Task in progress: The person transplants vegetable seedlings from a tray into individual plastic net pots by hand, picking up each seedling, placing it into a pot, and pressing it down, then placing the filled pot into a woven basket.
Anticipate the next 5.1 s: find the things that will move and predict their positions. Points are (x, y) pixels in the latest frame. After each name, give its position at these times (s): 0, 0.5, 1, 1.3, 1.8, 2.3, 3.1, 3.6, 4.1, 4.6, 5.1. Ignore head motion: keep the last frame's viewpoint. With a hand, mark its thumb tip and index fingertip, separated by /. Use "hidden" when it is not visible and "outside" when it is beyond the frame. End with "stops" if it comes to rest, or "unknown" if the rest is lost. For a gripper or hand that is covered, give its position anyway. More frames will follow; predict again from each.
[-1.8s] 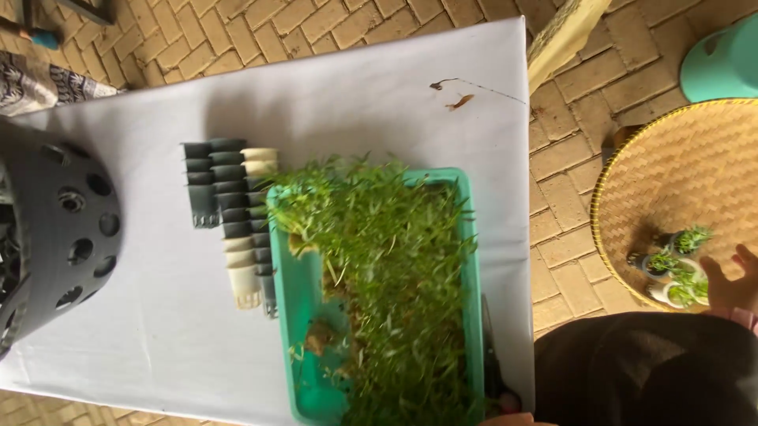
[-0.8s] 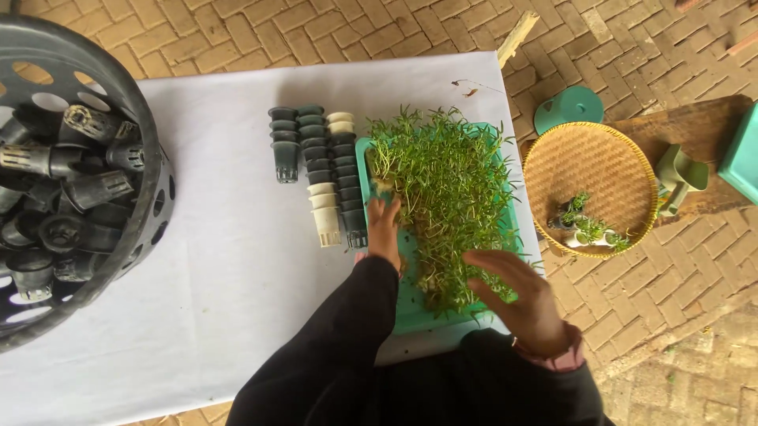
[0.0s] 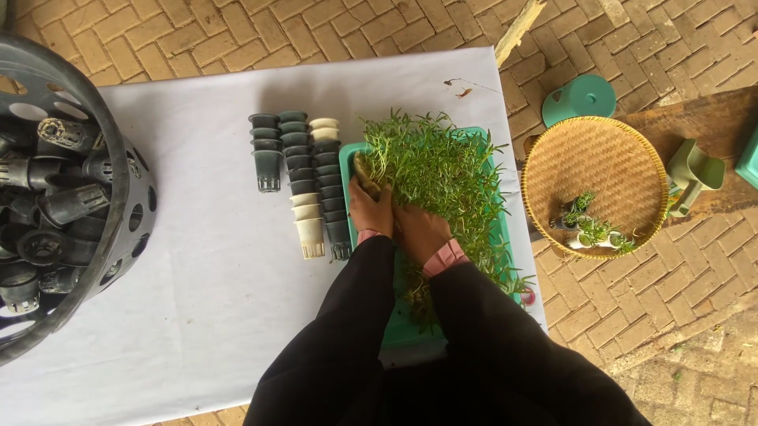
seedling clump with root plug: (374, 175) (373, 169) (371, 164) (374, 164) (378, 163) (384, 174) (386, 177) (384, 177) (385, 178) (367, 209) (358, 226)
left hand: (388, 186)/(357, 175) (374, 187)/(357, 175) (373, 186)/(358, 176) (374, 185)/(359, 176) (376, 188)/(364, 177) (380, 197)/(366, 175) (383, 199)/(363, 173) (380, 201)/(370, 172) (379, 209)/(366, 172) (370, 227)/(357, 205) (366, 241)/(354, 220)
right hand: (392, 227)/(393, 212) (395, 217)/(389, 182) (397, 211)/(389, 179) (393, 209)/(388, 181) (395, 205)/(395, 169) (398, 202)/(391, 186) (397, 198)/(396, 179) (396, 201)/(389, 185) (391, 203)/(390, 191) (402, 224)/(387, 192) (364, 258)/(368, 221)

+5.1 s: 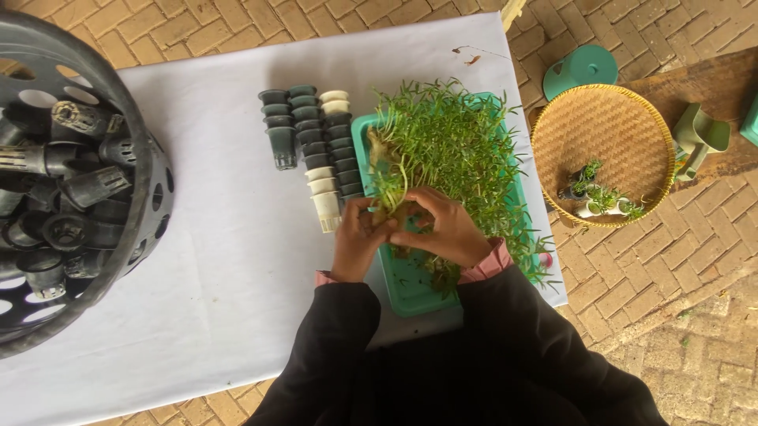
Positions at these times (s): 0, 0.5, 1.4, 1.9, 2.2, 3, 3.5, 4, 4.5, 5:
seedling clump with root plug: (388, 204) (413, 233) (437, 255) (423, 256) (440, 257) (481, 261) (518, 272) (549, 269) (518, 262) (520, 259)
black plastic net pot: (282, 148) (282, 148) (277, 139) (280, 158) (280, 185) (427, 279) (479, 273) (500, 271) (504, 271) (506, 267)
short stack of dark net pots: (275, 104) (275, 104) (272, 99) (276, 104) (281, 128) stops
left hand: (391, 221)/(377, 201) (389, 251)/(391, 226) (293, 135)/(265, 121) (296, 155)/(252, 122) (293, 182)/(263, 141) (433, 294)/(425, 258) (486, 287)/(490, 255) (502, 277)/(518, 246) (511, 271)/(518, 244) (512, 272)/(518, 245)
right hand: (394, 236)/(395, 200) (406, 256)/(417, 220) (424, 271)/(454, 273) (405, 277)/(416, 253) (419, 283)/(442, 280) (459, 276)/(464, 246) (493, 277)/(506, 258) (536, 282)/(544, 249) (533, 270)/(541, 253) (533, 258)/(536, 255)

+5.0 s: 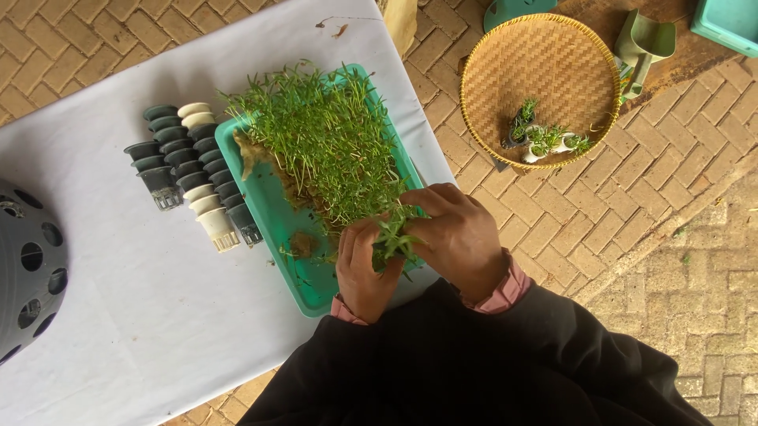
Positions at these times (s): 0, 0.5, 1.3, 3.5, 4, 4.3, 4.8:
seedling clump with root plug: (394, 233) (395, 218) (418, 238) (511, 113) (522, 123) stops
black plastic net pot: (390, 244) (399, 233) (408, 229) (509, 121) (517, 128) stops
right hand: (403, 230)/(403, 226) (426, 253)/(405, 243) (430, 236)/(429, 231) (495, 147)/(508, 131) (525, 157)/(537, 140) (535, 155)/(546, 136) (564, 197)/(577, 173)

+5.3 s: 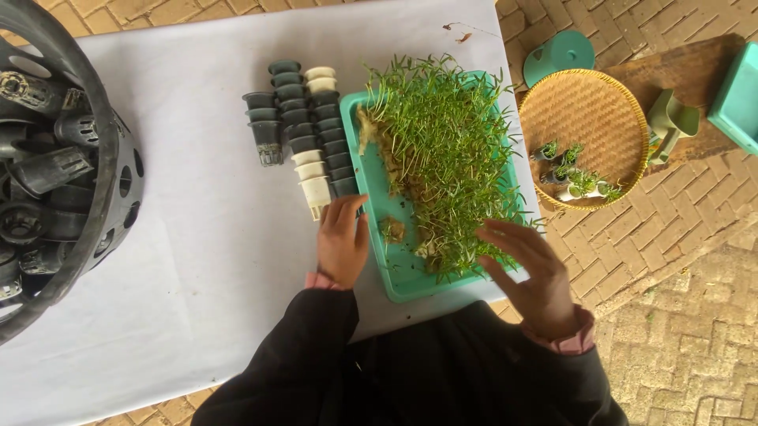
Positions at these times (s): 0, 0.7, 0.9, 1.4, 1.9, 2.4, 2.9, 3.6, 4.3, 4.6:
seedling clump with root plug: (371, 116) (371, 116) (371, 116) (381, 112) (392, 99) (398, 105) (399, 110) (388, 117) (356, 144) (348, 165)
left hand: (365, 216)/(366, 195) (382, 148)/(360, 143) (377, 141)/(367, 140) (375, 116)/(360, 128) (362, 123)/(363, 123) (365, 124)/(362, 120) (363, 127)/(363, 122) (355, 129)/(356, 127) (329, 154)/(339, 141) (327, 175)/(339, 158)
right hand: (485, 253)/(487, 227) (473, 279)/(458, 253) (479, 279)/(465, 254) (444, 217)/(432, 187) (406, 160)/(398, 126) (404, 157)/(386, 132) (404, 153)/(388, 134) (400, 151)/(381, 139) (395, 173)/(380, 144) (383, 182)/(373, 166)

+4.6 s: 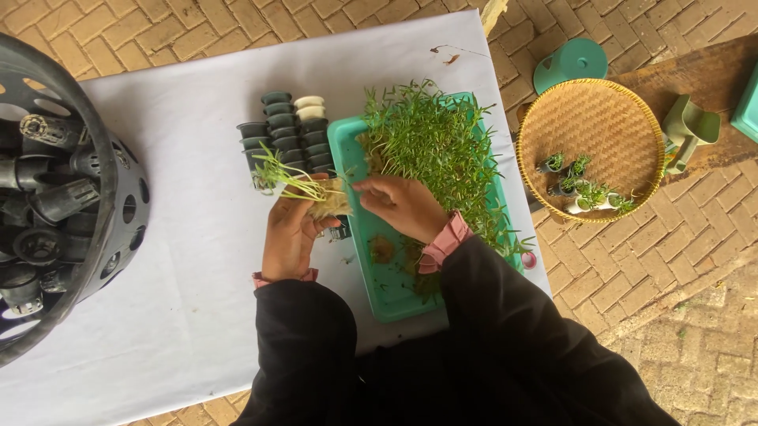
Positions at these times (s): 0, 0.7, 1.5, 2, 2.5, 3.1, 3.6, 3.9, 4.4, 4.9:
seedling clump with root plug: (310, 189) (350, 192) (372, 201) (405, 219) (418, 226) (411, 223) (411, 239) (410, 247) stops
black plastic net pot: (259, 169) (259, 169) (259, 169) (263, 164) (270, 176) (245, 227) (383, 256) (397, 266) stops
short stack of dark net pots: (252, 136) (252, 136) (252, 136) (252, 136) (260, 136) (249, 177) stops
left hand: (308, 193)/(321, 177) (358, 217)/(346, 185) (361, 233)/(361, 189) (269, 167)/(247, 152) (279, 167)/(247, 146) (263, 226)/(215, 202) (390, 271)/(381, 235) (406, 273)/(400, 243) (407, 273)/(399, 243) (412, 271)/(402, 249)
right hand: (364, 198)/(355, 184) (375, 208)/(364, 183) (363, 234)/(362, 189) (397, 247)/(400, 211) (410, 254)/(417, 216) (406, 250)/(412, 213) (417, 259)/(422, 228) (421, 268)/(427, 244) (426, 260)/(434, 244) (421, 261)/(425, 249)

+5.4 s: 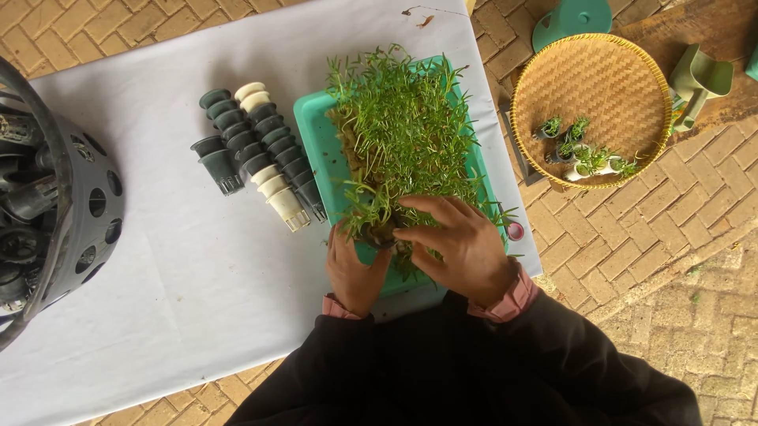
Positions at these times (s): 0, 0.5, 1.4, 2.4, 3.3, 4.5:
seedling clump with root plug: (374, 215) (382, 220) (387, 218) (374, 220) (386, 232) (538, 198)
black plastic net pot: (378, 234) (377, 237) (379, 235) (372, 235) (382, 246) (543, 178)
left hand: (387, 243)/(364, 217) (391, 241)/(369, 211) (387, 235)/(370, 213) (384, 240)/(357, 213) (394, 244)/(368, 220) (505, 239)/(495, 195)
right hand: (409, 244)/(405, 231) (410, 247)/(400, 235) (402, 256)/(386, 232) (399, 254)/(391, 237) (404, 262)/(409, 254) (522, 230)/(552, 183)

